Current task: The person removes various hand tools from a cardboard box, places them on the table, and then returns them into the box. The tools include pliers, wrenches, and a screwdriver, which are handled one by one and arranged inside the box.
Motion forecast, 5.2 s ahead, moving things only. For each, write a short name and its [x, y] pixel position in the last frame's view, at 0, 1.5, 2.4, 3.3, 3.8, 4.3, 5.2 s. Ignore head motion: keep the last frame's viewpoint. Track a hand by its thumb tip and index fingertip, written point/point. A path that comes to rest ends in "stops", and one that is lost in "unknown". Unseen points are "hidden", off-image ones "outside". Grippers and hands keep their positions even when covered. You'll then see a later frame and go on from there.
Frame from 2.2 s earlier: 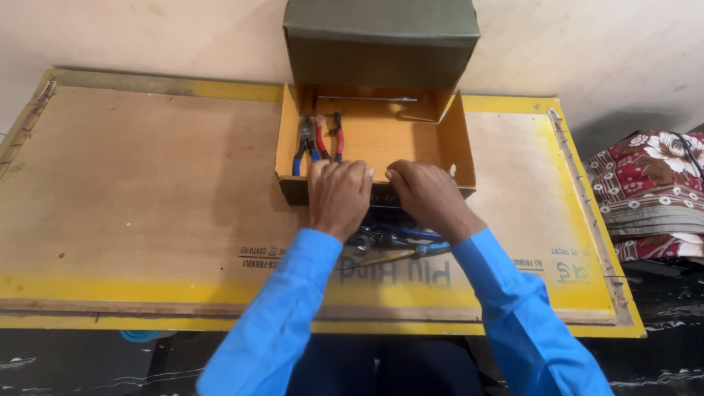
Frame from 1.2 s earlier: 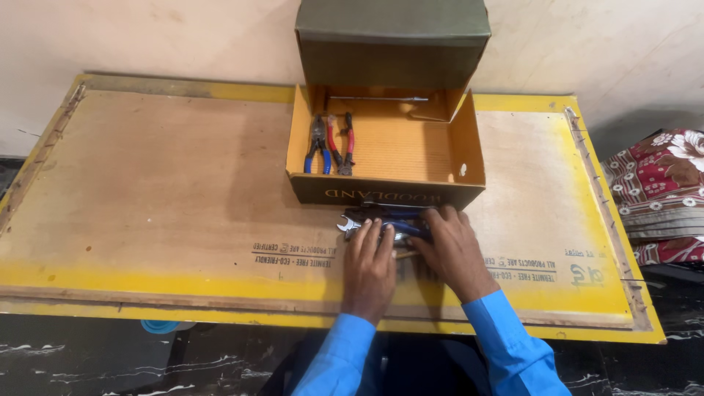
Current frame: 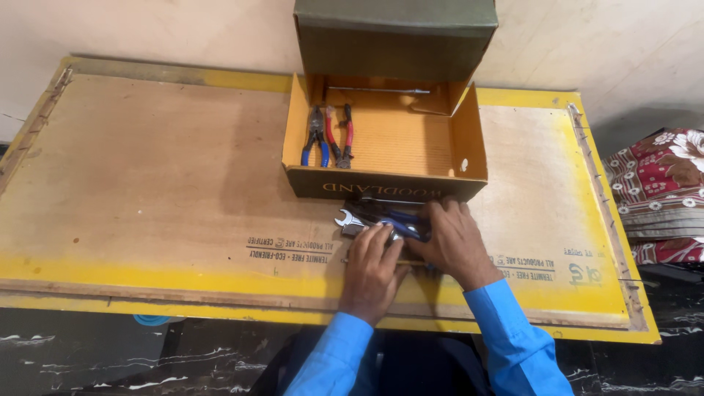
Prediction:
dark blue-handled combination pliers: [396, 220] [419, 310] [413, 317] [387, 315] [396, 323] [411, 329] [404, 324]
left hand: [405, 269]/[398, 240] [385, 264]/[411, 252] [372, 276]/[421, 286] [392, 289]/[378, 270] [386, 300]/[390, 270] [420, 343]/[411, 296] [404, 303]/[389, 270]
right hand: [411, 239]/[427, 212] [435, 307]/[382, 307] [433, 305]/[380, 310] [406, 344]/[380, 336] [427, 328]/[385, 358] [393, 358]/[387, 320] [405, 359]/[385, 369]

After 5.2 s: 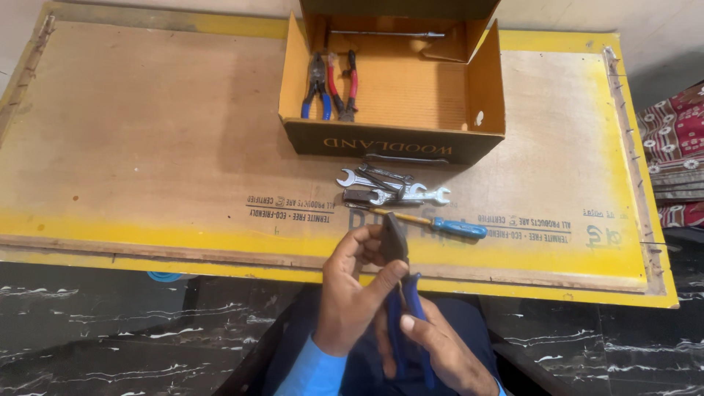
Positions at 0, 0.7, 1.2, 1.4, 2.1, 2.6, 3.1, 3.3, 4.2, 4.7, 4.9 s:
dark blue-handled combination pliers: [405, 288] [413, 271] [415, 182] [410, 144] [383, 71] [374, 77] stops
left hand: [407, 266]/[392, 231] [397, 248]/[400, 209] [415, 234]/[407, 184] [423, 224]/[403, 163] [396, 156]/[406, 132] [378, 129]/[382, 105] [380, 131]/[383, 110] [379, 134]/[382, 111] [350, 212]/[347, 182] stops
right hand: [406, 321]/[385, 329] [427, 275]/[394, 283] [411, 186]/[425, 154] [400, 141]/[408, 133] [368, 58]/[386, 86] [366, 104]/[393, 84] [362, 108]/[385, 94] [362, 109]/[384, 94] [477, 213]/[477, 197] [456, 236]/[462, 216] [460, 237]/[461, 220]

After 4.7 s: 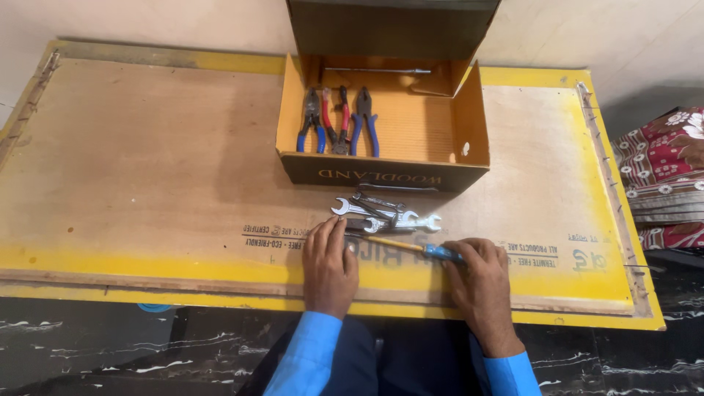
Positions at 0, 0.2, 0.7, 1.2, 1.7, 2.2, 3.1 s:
screwdriver with light blue handle: [416, 247] [416, 252] [422, 286] [396, 299] [396, 306] [391, 307] [389, 307]
left hand: [347, 248]/[340, 220] [347, 248]/[340, 220] [335, 268]/[317, 239] [329, 271]/[327, 256] [340, 273]/[344, 260] stops
right hand: [445, 265]/[450, 245] [449, 266]/[449, 249] [464, 304]/[455, 295] [441, 342]/[433, 302] [423, 355]/[427, 310] [413, 360]/[420, 314] [409, 358]/[417, 315]

